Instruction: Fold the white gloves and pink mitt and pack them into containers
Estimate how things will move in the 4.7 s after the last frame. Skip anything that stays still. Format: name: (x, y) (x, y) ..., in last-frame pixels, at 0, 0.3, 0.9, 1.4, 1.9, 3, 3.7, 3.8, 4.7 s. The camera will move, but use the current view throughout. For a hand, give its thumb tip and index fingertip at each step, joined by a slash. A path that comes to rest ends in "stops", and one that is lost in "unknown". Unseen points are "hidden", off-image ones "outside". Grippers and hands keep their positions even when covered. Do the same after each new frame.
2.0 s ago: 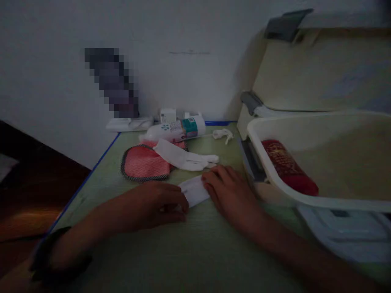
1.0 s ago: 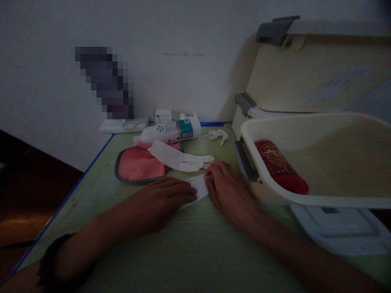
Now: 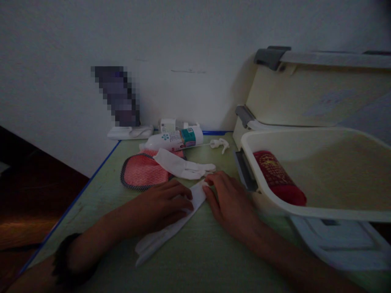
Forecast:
white fabric glove: (177, 225) (174, 218) (178, 209) (180, 212) (179, 216) (189, 212) (179, 214) (178, 214) (178, 219)
white fabric glove: (183, 168) (183, 168) (198, 165) (211, 161) stops
left hand: (183, 213)/(192, 213) (174, 191)/(187, 189) (169, 181)/(174, 157) (177, 194)/(186, 192) (181, 198)/(193, 197) (184, 206)/(194, 201) (185, 189)/(188, 187) (185, 192)/(189, 189) (190, 193)/(194, 186)
right hand: (206, 188)/(204, 184) (203, 192)/(195, 182) (195, 190)/(206, 169) (196, 186)/(206, 164) (196, 196)/(202, 173) (202, 201)/(205, 178) (198, 197)/(205, 173) (198, 196)/(205, 172) (207, 188)/(202, 181)

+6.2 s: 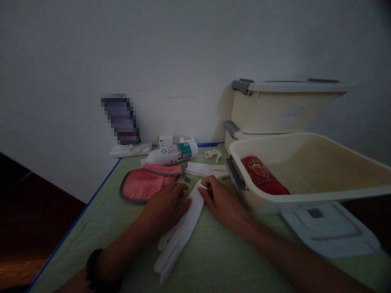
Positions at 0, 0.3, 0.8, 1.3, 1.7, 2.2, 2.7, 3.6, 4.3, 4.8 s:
white fabric glove: (182, 229) (183, 222) (187, 220) (193, 221) (192, 228) (193, 228) (197, 229) (196, 231) (193, 235) (188, 235)
left hand: (188, 199)/(188, 191) (189, 196)/(191, 191) (190, 193)/(188, 189) (190, 190)/(190, 186) (187, 189)/(186, 181) (188, 186)/(184, 184) (186, 193)/(185, 192) (191, 214)/(177, 228) (187, 219)/(172, 233) (185, 218)/(172, 228)
right hand: (202, 190)/(203, 189) (202, 185)/(202, 178) (199, 185)/(201, 190) (199, 188)/(197, 185) (194, 194)/(194, 192) (195, 192)/(197, 192) (203, 191)/(201, 185) (205, 188)/(204, 188) (203, 190)/(202, 192) (204, 190)/(208, 191)

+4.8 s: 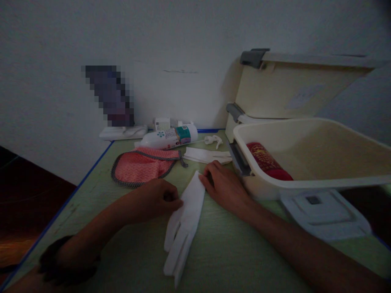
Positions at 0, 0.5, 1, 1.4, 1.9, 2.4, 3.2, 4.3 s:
white fabric glove: (186, 220) (187, 220) (185, 217) (188, 209) (188, 208) (188, 206) (189, 206) (191, 200)
left hand: (182, 203)/(169, 213) (184, 199)/(186, 192) (192, 190)/(188, 185) (187, 189)/(177, 199) (191, 202)/(190, 193) (191, 198)/(186, 202) (188, 186)/(184, 188) (188, 183)/(187, 185)
right hand: (203, 176)/(206, 178) (200, 179)/(206, 178) (199, 175)/(202, 172) (196, 174)/(202, 179) (199, 171)/(203, 177) (195, 176)/(204, 182) (196, 175)/(203, 179) (194, 179)/(194, 177)

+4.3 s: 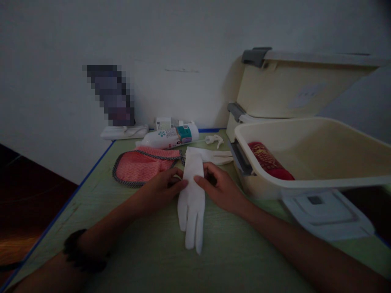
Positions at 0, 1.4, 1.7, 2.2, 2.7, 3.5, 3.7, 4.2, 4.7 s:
white fabric glove: (192, 199) (196, 211) (196, 211) (195, 212) (196, 212) (196, 218) (197, 220) (197, 212) (191, 211)
left hand: (189, 182)/(188, 185) (189, 177)/(187, 170) (189, 175)/(186, 171) (187, 175)/(186, 173) (187, 177)/(187, 174) (187, 177)/(183, 171) (190, 186)/(184, 192) (190, 195)/(183, 202) (193, 194)/(188, 190)
right hand: (195, 179)/(195, 177) (198, 177)/(199, 169) (201, 175)/(198, 172) (199, 179)/(197, 171) (202, 177)/(201, 173) (202, 174)/(200, 170) (203, 176)/(199, 172) (208, 172)/(207, 173) (209, 172)/(207, 173)

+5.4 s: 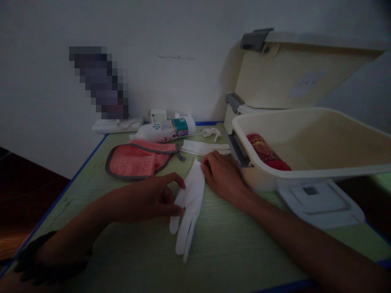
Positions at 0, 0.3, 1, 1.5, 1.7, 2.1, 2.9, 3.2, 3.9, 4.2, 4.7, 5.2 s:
left hand: (183, 209)/(186, 194) (187, 182)/(183, 179) (186, 187)/(180, 190) (185, 184)/(180, 191) (182, 185)/(177, 189) (192, 196)/(191, 196) (195, 222)/(192, 205) (194, 238)/(193, 206) (185, 275)/(192, 208) (196, 196)/(191, 192) (186, 171)/(183, 157) (184, 169)/(181, 160)
right hand: (206, 166)/(203, 167) (202, 165)/(201, 162) (204, 165)/(201, 165) (203, 164)/(202, 165) (201, 167)/(200, 164) (201, 168)/(200, 162) (204, 166)/(201, 161) (203, 166)/(201, 161) (203, 166)/(201, 161) (202, 166)/(206, 164) (194, 174)/(195, 170) (197, 168)/(195, 162)

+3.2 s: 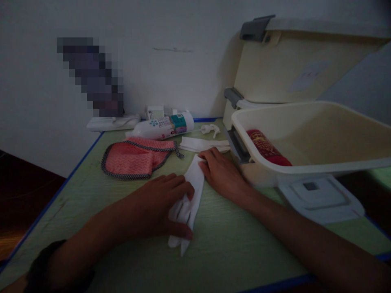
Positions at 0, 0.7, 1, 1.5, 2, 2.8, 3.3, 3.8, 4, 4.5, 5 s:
white fabric glove: (188, 206) (187, 208) (188, 207) (182, 204) (182, 204) (184, 204) (184, 204) (184, 204) (184, 204) (182, 203) (180, 204)
left hand: (193, 236)/(192, 204) (185, 274)/(191, 206) (195, 193)/(190, 189) (184, 168)/(181, 154) (182, 166)/(179, 157) (183, 165)/(181, 161) (178, 166)/(184, 164) (181, 167)/(182, 161) (181, 166)/(178, 160) (181, 163)/(173, 159) (182, 163)/(177, 159)
right hand: (202, 163)/(200, 158) (202, 163)/(200, 158) (200, 163)/(205, 161) (193, 171)/(193, 167) (196, 165)/(194, 159) (196, 166)/(196, 162) (199, 165)/(197, 165) (200, 167)/(194, 161) (198, 168)/(191, 163) (195, 170)/(190, 165) (195, 166)/(190, 164)

